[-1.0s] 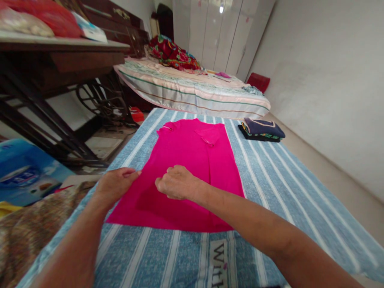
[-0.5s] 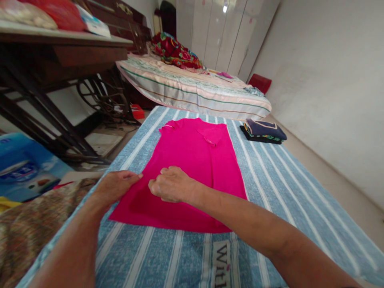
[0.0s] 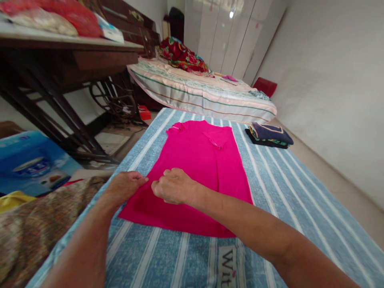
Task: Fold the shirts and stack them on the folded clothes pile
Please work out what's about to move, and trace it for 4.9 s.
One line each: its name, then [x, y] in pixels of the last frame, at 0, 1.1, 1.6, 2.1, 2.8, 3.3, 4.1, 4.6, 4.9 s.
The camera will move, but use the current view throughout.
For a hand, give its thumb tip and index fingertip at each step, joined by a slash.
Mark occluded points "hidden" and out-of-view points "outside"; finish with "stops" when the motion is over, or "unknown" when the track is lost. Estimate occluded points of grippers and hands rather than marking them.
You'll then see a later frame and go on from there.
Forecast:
bright pink T-shirt: [197, 162] [186, 168] [199, 165] [212, 163] [215, 167] [216, 169] [222, 164] [221, 167] [221, 167]
left hand: [146, 179]/[144, 186] [142, 183]/[136, 193] unknown

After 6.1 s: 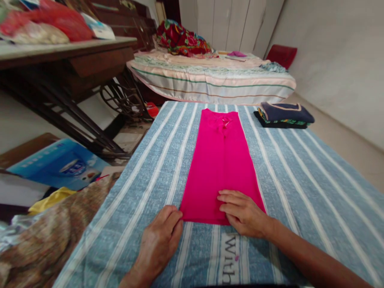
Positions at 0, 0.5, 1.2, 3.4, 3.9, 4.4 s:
bright pink T-shirt: [222, 157] [223, 157] [224, 157] [216, 136] stops
left hand: [179, 221]/[184, 220] [182, 221]/[186, 220] [181, 220]/[184, 222] [216, 143]/[208, 137] [205, 128]/[204, 127] [205, 120]/[204, 117]

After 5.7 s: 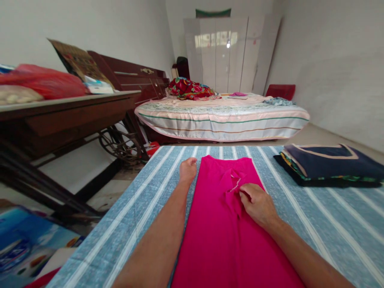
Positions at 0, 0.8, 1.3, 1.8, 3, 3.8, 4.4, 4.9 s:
left hand: [194, 163]/[198, 160] [207, 168]/[210, 166] [202, 168]/[206, 162] [205, 169]/[209, 165] [212, 168]/[213, 164] [207, 158]/[205, 159] [210, 157]/[207, 154] [209, 157]/[209, 154]
right hand: [243, 193]/[238, 193] [243, 191]/[238, 191] [245, 176]/[244, 169] [245, 171]/[242, 170] stops

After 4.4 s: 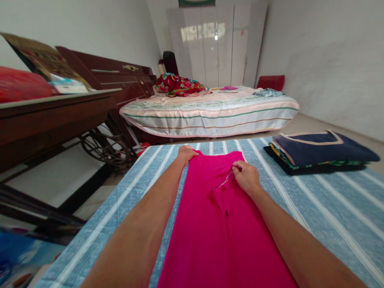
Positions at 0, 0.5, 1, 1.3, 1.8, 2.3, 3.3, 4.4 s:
left hand: [199, 155]/[196, 152] [198, 155]/[198, 152] [199, 155]/[197, 150] [197, 155]/[196, 149] [193, 158]/[198, 156] [192, 159]/[198, 158] unknown

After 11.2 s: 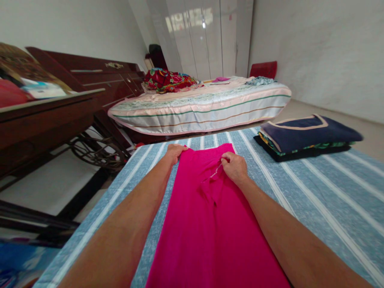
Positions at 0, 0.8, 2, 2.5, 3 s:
left hand: [190, 148]/[185, 148] [187, 150]/[185, 145] [197, 156]/[191, 153] [197, 165]/[194, 161] [199, 169]/[192, 162]

